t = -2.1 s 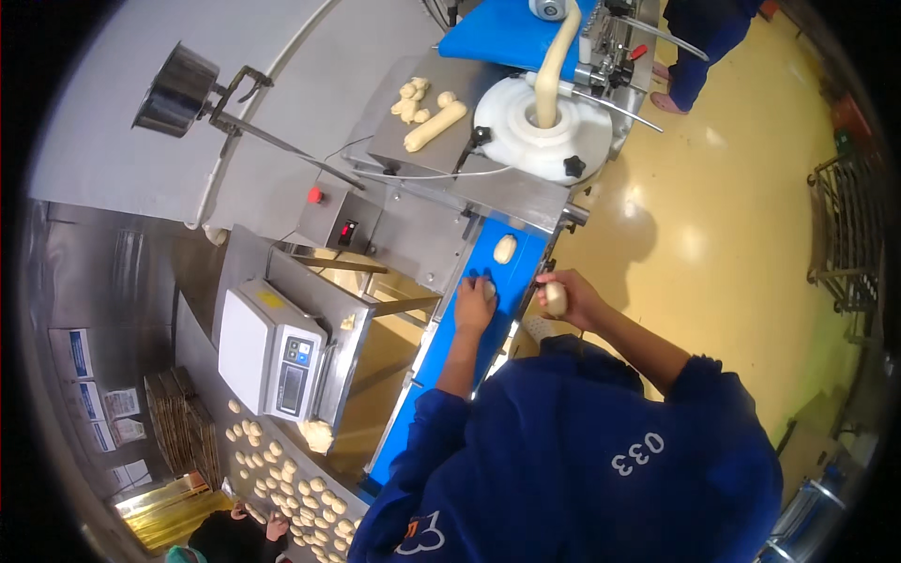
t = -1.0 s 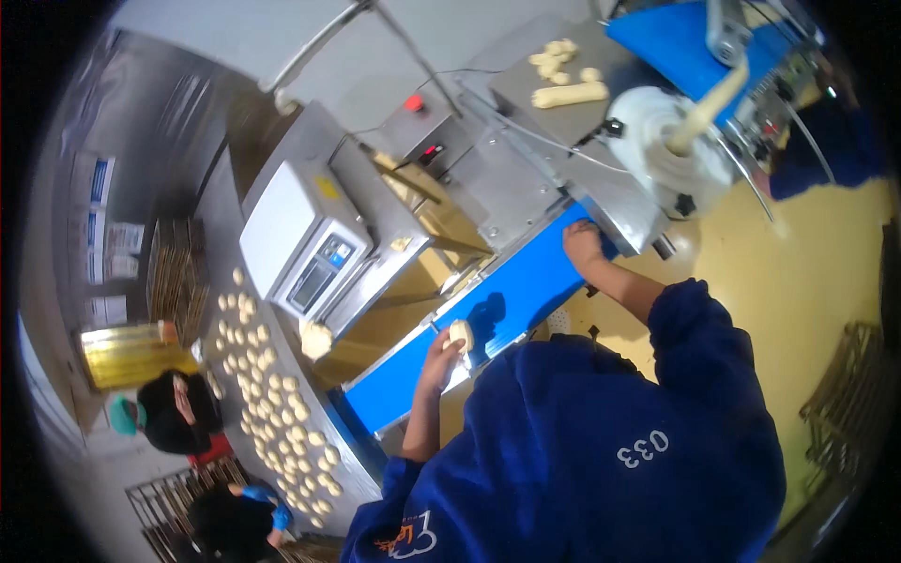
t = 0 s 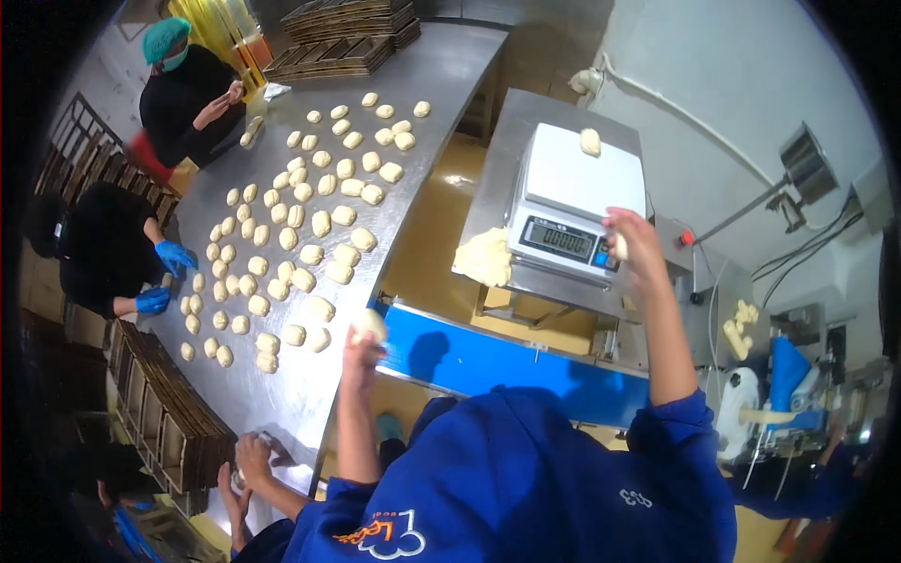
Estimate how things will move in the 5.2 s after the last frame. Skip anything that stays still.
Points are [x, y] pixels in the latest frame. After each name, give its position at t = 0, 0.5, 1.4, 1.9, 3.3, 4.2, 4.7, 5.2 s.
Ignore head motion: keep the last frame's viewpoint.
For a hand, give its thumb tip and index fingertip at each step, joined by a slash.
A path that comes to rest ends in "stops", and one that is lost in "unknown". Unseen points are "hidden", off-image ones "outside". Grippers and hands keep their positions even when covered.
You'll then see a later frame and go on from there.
oval dough piece: [590, 142] [599, 143] [312, 364] hidden hidden hidden hidden hidden
oval dough piece: [369, 327] [196, 344] [250, 385] [267, 339] hidden hidden hidden hidden
oval dough piece: [619, 246] [502, 301] [297, 387] [303, 371] hidden hidden hidden hidden
oval dough piece: hidden hidden hidden hidden [578, 392] [608, 159] [615, 181] [615, 181]
handful of dough pieces: hidden hidden hidden hidden [633, 400] [629, 386] [627, 441] [614, 415]
oval dough piece: hidden hidden hidden hidden hidden [659, 400] [647, 397] [637, 373]
left hand: [370, 334]/[365, 320] [197, 347]/[198, 343] [256, 389]/[238, 384] [249, 334]/[218, 326] [579, 404]/[600, 387] [646, 186]/[660, 139] [637, 407]/[644, 388] [649, 366]/[656, 360]
right hand: [613, 218]/[609, 212] [606, 127]/[626, 136] [306, 379]/[291, 355] [343, 374]/[327, 361] [632, 409]/[638, 393] [624, 396]/[626, 387] [639, 435]/[627, 427] [651, 444]/[638, 436]

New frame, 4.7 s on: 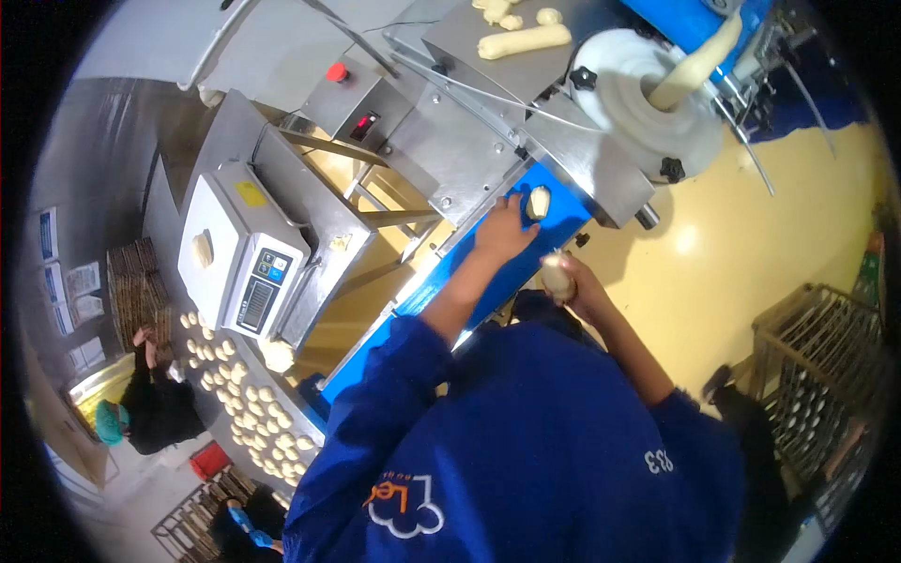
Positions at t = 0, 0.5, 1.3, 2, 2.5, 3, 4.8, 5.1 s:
oval dough piece: [203, 249] [203, 249] [181, 336] [368, 518] [316, 511] hidden hidden hidden
handful of dough pieces: [558, 279] [505, 281] [421, 286] [221, 424] [204, 408] hidden hidden hidden
oval dough piece: [538, 203] [448, 251] [201, 336] hidden hidden hidden hidden hidden
oval dough piece: hidden hidden hidden hidden hidden hidden [520, 235] [583, 287]
left hand: [535, 228]/[521, 201] [438, 244]/[444, 218] [186, 330]/[189, 329] [367, 513]/[369, 517] [311, 507]/[314, 504] [237, 491]/[238, 481] [288, 237]/[245, 221] [535, 231]/[533, 198]
right hand: [562, 262]/[546, 260] [587, 253]/[572, 251] [413, 276]/[408, 284] [214, 423]/[218, 423] [201, 410]/[200, 406] [316, 371]/[318, 369] [523, 237]/[522, 226] [586, 278]/[578, 270]

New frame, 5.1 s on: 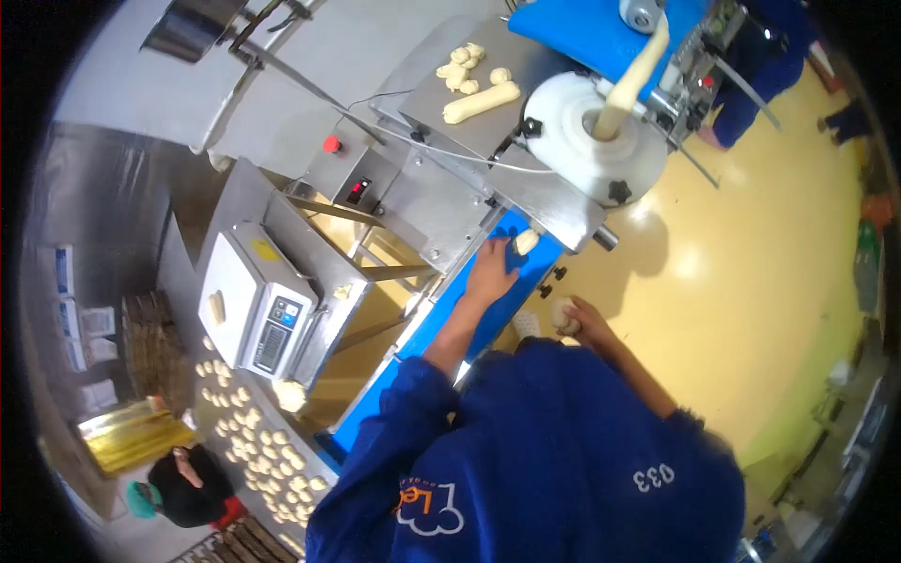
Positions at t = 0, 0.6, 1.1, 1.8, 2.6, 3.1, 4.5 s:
oval dough piece: [217, 307] [217, 307] [209, 333] [417, 467] [337, 491] outside hidden
oval dough piece: [566, 315] [563, 294] [278, 272] [233, 272] [233, 256] [307, 516] hidden
oval dough piece: [527, 242] [276, 317] hidden hidden [343, 513] outside hidden
left hand: [514, 270]/[509, 240] [291, 287]/[280, 294] [209, 318]/[211, 320] [409, 470]/[412, 463] [337, 490]/[343, 493] outside [333, 425]/[306, 428]
right hand: [566, 306]/[559, 300] [564, 304]/[557, 287] [248, 307]/[242, 284] [454, 346]/[444, 341] [237, 257]/[220, 263] [307, 518]/[297, 522] [473, 326]/[450, 312]

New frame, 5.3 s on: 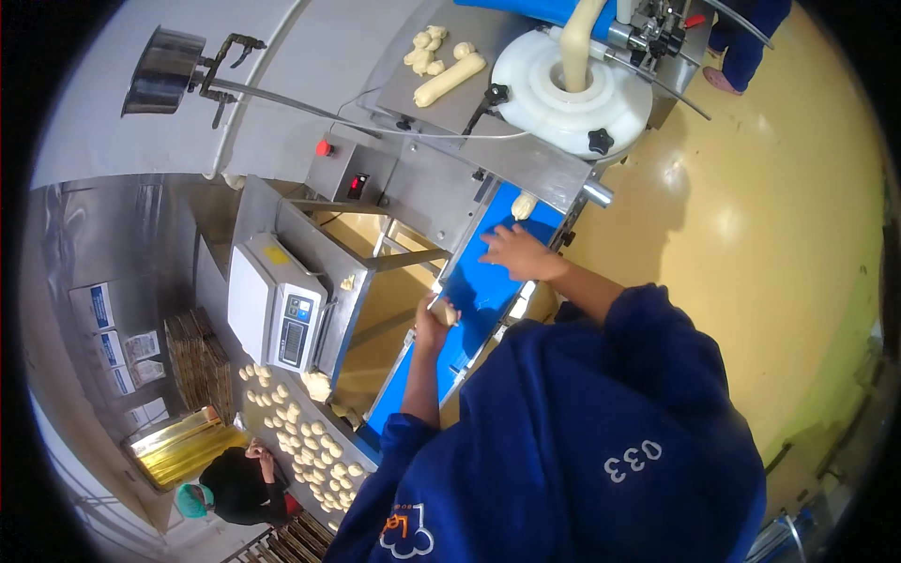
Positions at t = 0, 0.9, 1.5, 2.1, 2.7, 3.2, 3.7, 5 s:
oval dough piece: [443, 311] [491, 245] [411, 384] [314, 421] [240, 302] [247, 380] [383, 535] hidden
oval dough piece: hidden [590, 280] [305, 303] [240, 294] [240, 290] [235, 366] [366, 534] hidden
handful of dough pieces: hidden hidden hidden [451, 326] [507, 250] [494, 252] [393, 381] [338, 508]
left hand: [434, 294]/[439, 292] [495, 248]/[488, 241] [404, 384]/[406, 373] [320, 417]/[313, 409] [247, 306]/[239, 292] [242, 377]/[237, 367] [370, 533]/[373, 530] [368, 526]/[365, 537]
right hand: [503, 261]/[489, 251] [598, 269]/[582, 263] [305, 303]/[301, 294] [441, 341]/[438, 333] [522, 247]/[506, 238] [489, 249]/[485, 246] [393, 373]/[395, 368] [331, 503]/[335, 501]

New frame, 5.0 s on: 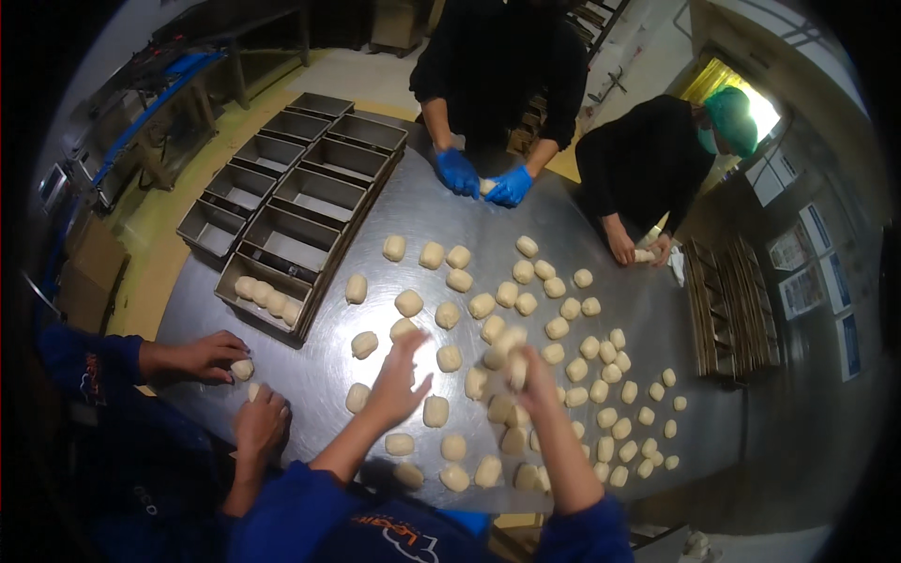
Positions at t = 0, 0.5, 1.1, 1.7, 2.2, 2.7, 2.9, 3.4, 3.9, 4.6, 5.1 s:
handful of dough pieces: [507, 352] [507, 219] hidden hidden hidden hidden hidden hidden hidden hidden hidden
oval dough piece: hidden hidden hidden outside outside outside outside outside outside outside [513, 436]
handful of dough pieces: hidden hidden hidden outside outside outside outside outside outside outside [467, 433]
left hand: [433, 377]/[430, 336] [441, 391]/[445, 361] [497, 401]/[510, 388] outside outside outside outside outside outside outside [457, 414]/[485, 397]
right hand: [523, 344]/[516, 349] [572, 242]/[555, 241] [440, 553]/[439, 549] outside outside outside outside outside outside outside outside

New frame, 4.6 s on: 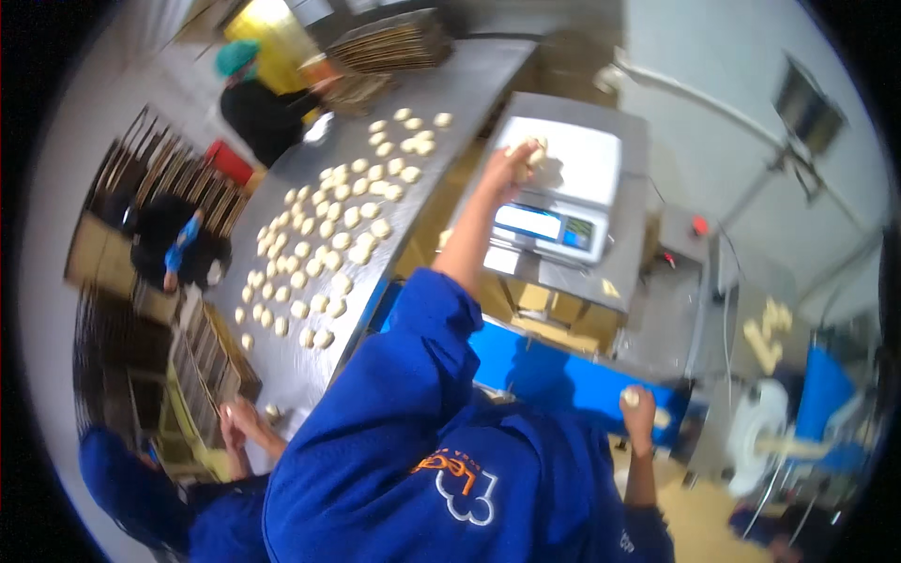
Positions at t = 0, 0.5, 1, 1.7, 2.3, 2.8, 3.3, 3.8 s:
oval dough piece: [535, 152] [228, 271] hidden hidden hidden hidden hidden hidden
handful of dough pieces: [515, 155] [232, 291] [237, 258] [236, 297] [243, 240] hidden hidden hidden
handful of dough pieces: [631, 400] [522, 351] [406, 288] [299, 168] [314, 148] hidden hidden hidden
left hand: [532, 146]/[535, 147] [223, 293]/[230, 280] [239, 252]/[238, 254] [230, 286]/[234, 295] [226, 240]/[238, 240] [254, 230]/[262, 224] [421, 280]/[426, 267] [587, 406]/[608, 395]
right hand: [624, 400]/[632, 391] [524, 345]/[526, 339] [410, 286]/[415, 280] [305, 160]/[306, 158] [326, 139]/[331, 134] [417, 335]/[422, 332] [555, 389]/[559, 371] [617, 416]/[621, 401]

